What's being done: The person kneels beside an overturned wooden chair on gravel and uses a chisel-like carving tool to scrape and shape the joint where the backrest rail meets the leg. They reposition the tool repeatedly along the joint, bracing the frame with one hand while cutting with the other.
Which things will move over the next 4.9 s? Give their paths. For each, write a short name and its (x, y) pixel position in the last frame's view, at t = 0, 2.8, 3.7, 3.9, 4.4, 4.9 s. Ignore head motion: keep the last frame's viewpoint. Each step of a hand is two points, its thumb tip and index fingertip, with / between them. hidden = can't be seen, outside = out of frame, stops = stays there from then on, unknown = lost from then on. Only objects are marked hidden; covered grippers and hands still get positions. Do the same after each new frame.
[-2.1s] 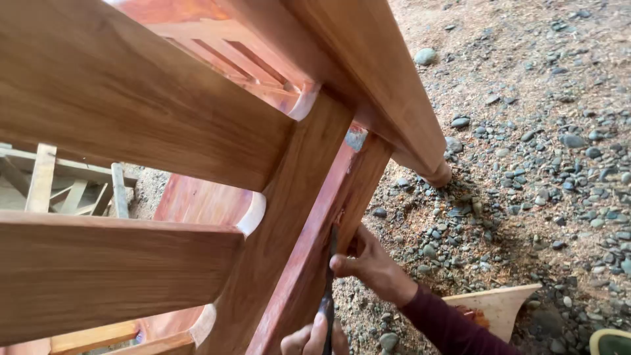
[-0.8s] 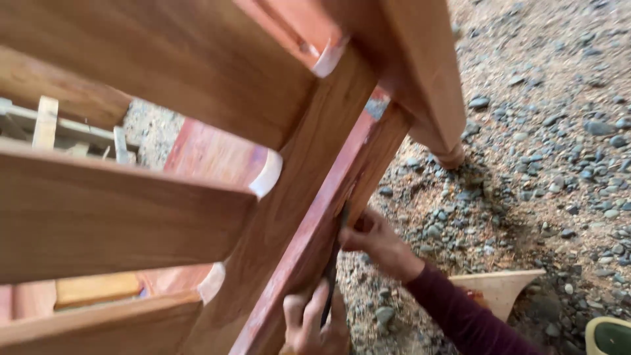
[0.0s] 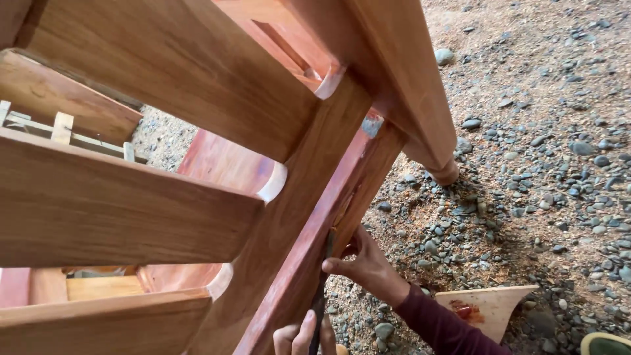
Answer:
chisel-like carving knife with dark handle: (320, 291) (342, 326) (403, 254) (438, 278) (498, 253) (442, 283)
left hand: (324, 321)/(315, 316) outside (347, 302)/(344, 288) (342, 292)/(342, 287) (348, 299)/(343, 294) (456, 294)/(423, 267)
right hand: (324, 266)/(335, 222) (374, 246)/(367, 264) (396, 253)/(388, 256) (398, 244)/(384, 237) (448, 231)/(462, 233) (420, 263)/(425, 264)

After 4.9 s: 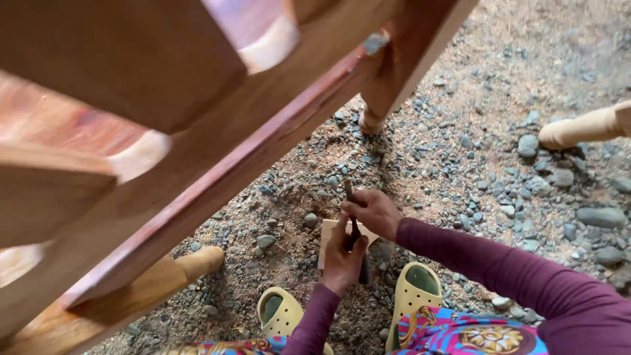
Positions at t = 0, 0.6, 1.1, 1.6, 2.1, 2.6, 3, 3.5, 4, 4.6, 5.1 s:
chisel-like carving knife with dark handle: (355, 229) (371, 237) (370, 243) (374, 238) (371, 246) (362, 243) (359, 256) (368, 243) (338, 200) (303, 206) (304, 206)
left hand: (366, 240)/(346, 211) (370, 267)/(364, 240) (372, 272)/(362, 247) (367, 271)/(371, 236) (365, 287)/(368, 249) (357, 279)/(358, 247) (354, 295)/(353, 262) (377, 265)/(358, 230) (351, 265)/(335, 203) (309, 249)/(289, 183) (317, 240)/(293, 180)
right hand: (344, 206)/(345, 209) (395, 227)/(393, 223) (394, 228)/(396, 226) (393, 228)/(395, 228) (398, 231)/(397, 227) (395, 227)/(396, 230) (394, 233)/(392, 233) (376, 217)/(380, 229) (330, 177)/(340, 185) (284, 164)/(282, 154) (280, 164)/(280, 164)

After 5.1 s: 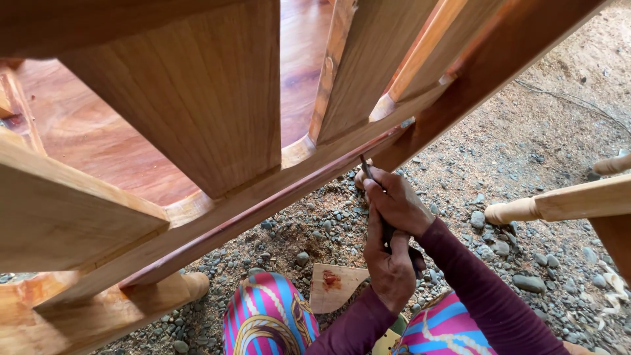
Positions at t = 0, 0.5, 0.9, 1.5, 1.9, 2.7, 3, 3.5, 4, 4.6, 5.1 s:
chisel-like carving knife with dark handle: (383, 210) (376, 208) (370, 214) (370, 227) (384, 205) (369, 213) (364, 216) (382, 209) (378, 202) (356, 216) (376, 212)
left hand: (400, 227)/(377, 193) (389, 233)/(375, 200) (385, 240)/(375, 210) (385, 249)/(377, 220) (394, 228)/(383, 193) (382, 240)/(370, 208) (377, 242)/(367, 212) (390, 232)/(383, 200) (390, 228)/(384, 202) (367, 245)/(362, 217) (385, 234)/(379, 205)
right hand: (367, 183)/(361, 185) (360, 183)/(366, 190) (358, 188)/(364, 193) (351, 197)/(351, 190) (370, 178)/(373, 186) (359, 189)/(362, 193) (352, 191)/(356, 195) (371, 181)/(369, 186) (368, 175)/(369, 177) (345, 193)/(351, 196) (366, 183)/(364, 191)

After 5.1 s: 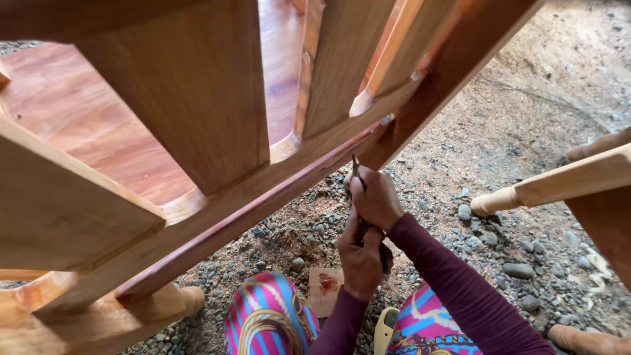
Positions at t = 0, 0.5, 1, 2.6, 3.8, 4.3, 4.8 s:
chisel-like carving knife with dark handle: (366, 205) (364, 206) (344, 214) (348, 238) hidden hidden (384, 192)
left hand: (376, 225)/(368, 198) (375, 231)/(362, 200) (356, 243)/(342, 212) (358, 242)/(346, 216) unknown
right hand: (355, 179)/(353, 186) (354, 179)/(350, 183) (334, 190)/(339, 193) (331, 194)/(338, 196) (374, 153)/(356, 150) (380, 164)/(365, 159) (408, 169)/(391, 160)

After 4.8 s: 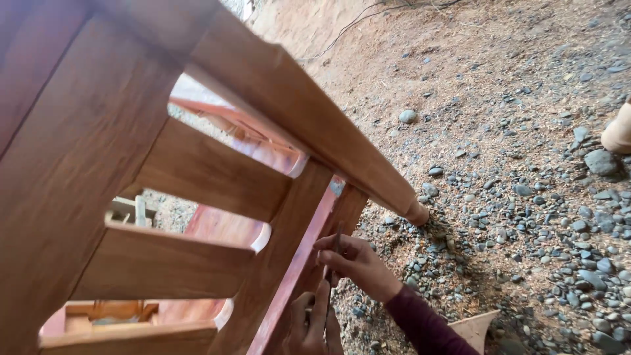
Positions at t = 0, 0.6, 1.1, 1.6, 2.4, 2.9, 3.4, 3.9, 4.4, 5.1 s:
chisel-like carving knife with dark handle: (329, 281) (330, 253) (323, 240) (322, 243) (323, 249) (316, 256) (321, 248) (320, 241) (313, 257) (309, 249)
left hand: (327, 313)/(322, 285) (329, 275)/(321, 254) unknown
right hand: (328, 253)/(315, 249) (323, 234)/(342, 249) (324, 229)/(340, 232) (328, 222)/(343, 228) (323, 237)/(330, 240) (323, 232)/(332, 236) (324, 231)/(333, 239) (324, 224)/(338, 227) (315, 244)/(336, 243) (321, 226)/(333, 231)

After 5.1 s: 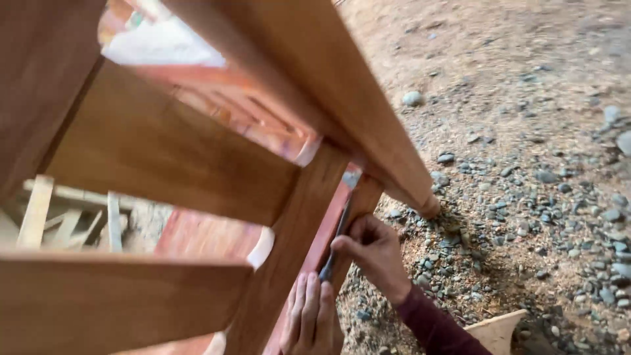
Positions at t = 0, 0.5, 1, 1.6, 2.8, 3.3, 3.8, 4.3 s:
chisel-like carving knife with dark handle: (329, 262) (345, 235) (338, 253) (336, 250) (347, 250) (344, 260) (359, 232) (352, 251)
right hand: (343, 232)/(357, 237) (354, 216)/(359, 229) (342, 234)/(359, 233) (344, 227)/(355, 232) (350, 229)/(356, 237) (353, 226)/(355, 230) (368, 208)/(365, 221) (360, 226)/(359, 236)

